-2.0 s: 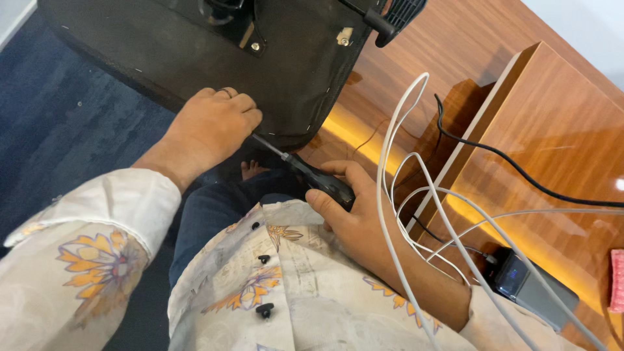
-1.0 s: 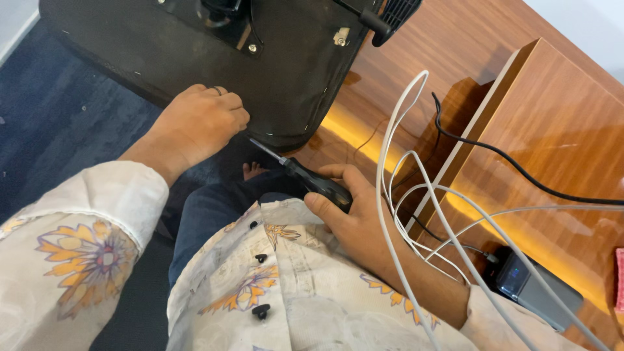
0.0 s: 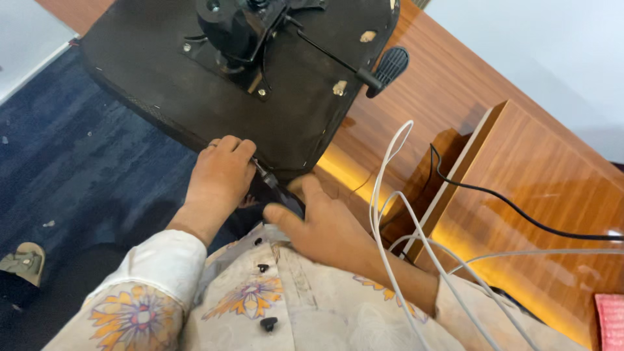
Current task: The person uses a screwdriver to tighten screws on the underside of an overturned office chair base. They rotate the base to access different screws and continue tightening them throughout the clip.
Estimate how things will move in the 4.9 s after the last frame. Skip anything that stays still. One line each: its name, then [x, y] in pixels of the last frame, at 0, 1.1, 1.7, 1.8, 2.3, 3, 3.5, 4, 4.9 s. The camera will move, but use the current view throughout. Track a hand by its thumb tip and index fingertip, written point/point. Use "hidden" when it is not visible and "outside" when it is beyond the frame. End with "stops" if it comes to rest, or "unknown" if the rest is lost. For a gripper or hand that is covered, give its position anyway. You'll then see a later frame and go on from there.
black-handled screwdriver: [276, 187] [251, 182] [249, 172] [251, 173] [249, 165] hidden hidden hidden hidden
right hand: [272, 212]/[292, 193] [238, 210]/[260, 192] [256, 227]/[255, 192] [273, 232]/[253, 200] [259, 224]/[244, 187] [255, 210]/[258, 180] [251, 202]/[253, 179] [252, 188]/[259, 169] [246, 185]/[245, 155]

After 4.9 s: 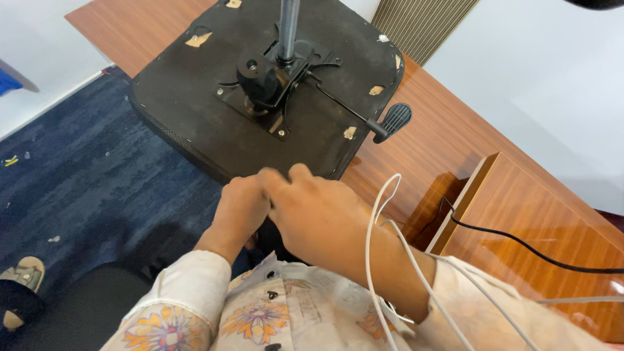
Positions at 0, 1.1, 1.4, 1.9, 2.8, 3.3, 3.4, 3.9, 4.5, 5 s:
left hand: [267, 190]/[270, 188] [275, 191]/[278, 179] [269, 181]/[276, 166] [273, 195]/[285, 178] [264, 189]/[270, 175] [266, 186]/[273, 169] [268, 185]/[276, 166] [271, 186]/[276, 167] [277, 181]/[275, 168] [275, 190]/[279, 176]
right hand: [271, 216]/[271, 188] [284, 204]/[276, 179] [266, 177]/[284, 171] [270, 196]/[267, 181] [268, 198]/[273, 179] [265, 192]/[272, 172] [266, 173]/[284, 166] [265, 179]/[284, 173] [258, 179]/[278, 170] [262, 181]/[278, 178]

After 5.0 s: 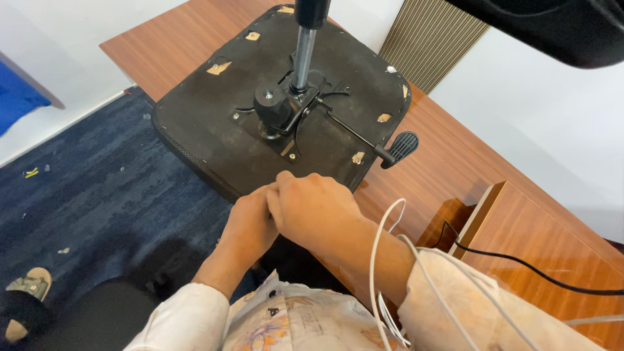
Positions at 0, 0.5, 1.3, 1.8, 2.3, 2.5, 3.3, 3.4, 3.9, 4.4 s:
left hand: [285, 207]/[289, 193] [284, 202]/[282, 199] [281, 203]/[284, 200] [284, 205]/[287, 201] [286, 201]/[286, 186] [283, 201]/[281, 193] [275, 201]/[277, 195] [279, 199]/[280, 192] [282, 203]/[280, 195] [236, 216]/[228, 198]
right hand: [274, 197]/[289, 195] [273, 198]/[287, 196] [269, 208]/[282, 197] [270, 208]/[287, 203] [270, 195]/[289, 191] [290, 217]/[277, 195] [289, 215]/[277, 191] [269, 204]/[278, 189] [274, 215]/[277, 192] [320, 219]/[321, 200]

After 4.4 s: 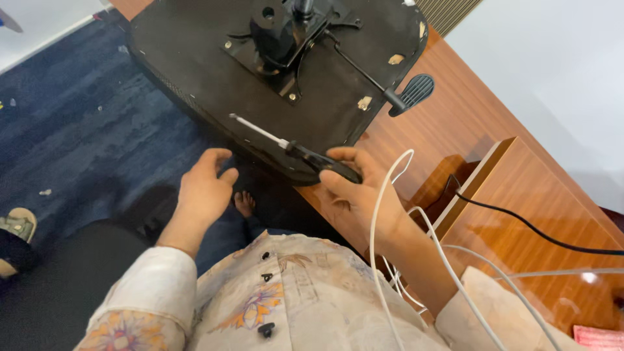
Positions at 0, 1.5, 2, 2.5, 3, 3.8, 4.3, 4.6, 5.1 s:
black-handled screwdriver: [297, 151] [330, 144] [356, 107] [222, 123] [318, 50] [333, 197] [323, 208] [318, 194] [305, 175]
black office chair: [283, 39] [286, 51] [295, 52] [295, 52] [292, 51] [290, 56] stops
left hand: [234, 170]/[226, 151] [243, 151]/[234, 155] [263, 165]/[234, 166] [273, 165]/[263, 148] [263, 160]/[266, 141] [269, 161]/[267, 148] [265, 155]/[270, 152] [270, 152]/[272, 148] [279, 158]/[283, 143]
right hand: [326, 175]/[327, 154] [366, 165]/[364, 141] [337, 152]/[350, 139] [245, 162]/[263, 129] [283, 116]/[311, 81] [339, 234]/[350, 218] [330, 242]/[341, 226] [320, 226]/[331, 217] [309, 207]/[304, 187]

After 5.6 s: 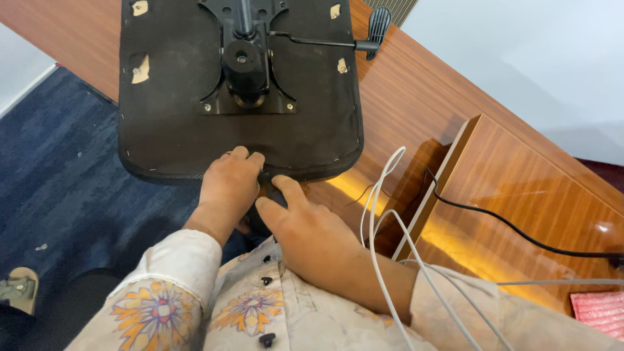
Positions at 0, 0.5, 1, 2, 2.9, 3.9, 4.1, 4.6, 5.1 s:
black-handled screwdriver: [265, 190] [263, 180] hidden hidden hidden [264, 157] [265, 160] [263, 157] [261, 153]
left hand: [250, 180]/[256, 167] [253, 177]/[254, 164] [257, 170]/[255, 164] [254, 164]/[251, 159] [253, 163]/[247, 166] [252, 164]/[252, 157] [250, 163]/[252, 158] [247, 165]/[251, 156] [251, 164]/[252, 151]
right hand: [286, 237]/[266, 205] [283, 220]/[266, 201] [273, 210]/[260, 184] [260, 168]/[276, 155] [279, 190]/[264, 160] [291, 176]/[280, 154] [277, 179]/[287, 165] [268, 178]/[262, 155] [284, 172]/[274, 144]

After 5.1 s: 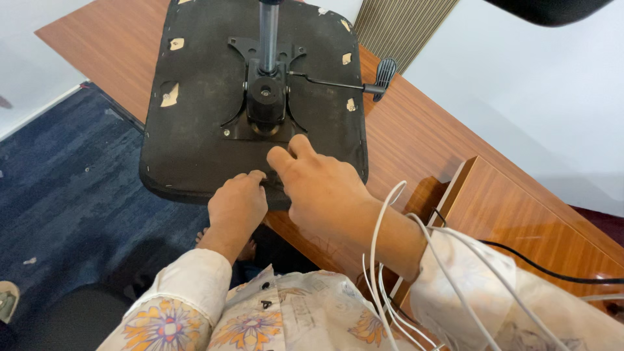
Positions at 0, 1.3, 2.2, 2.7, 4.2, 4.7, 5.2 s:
black-handled screwdriver: [274, 178] [289, 177] hidden hidden [268, 183] hidden hidden
left hand: [260, 189]/[262, 177] [282, 189]/[287, 170] [280, 195]/[291, 183] [285, 192]/[291, 176] [266, 289]/[232, 272] [252, 307]/[242, 297] [256, 310]/[251, 305]
right hand: [294, 196]/[286, 170] [287, 187]/[305, 175] [296, 215]/[295, 190] [303, 212]/[301, 184] [286, 199]/[273, 174] [289, 203]/[273, 174] [289, 214]/[271, 177]

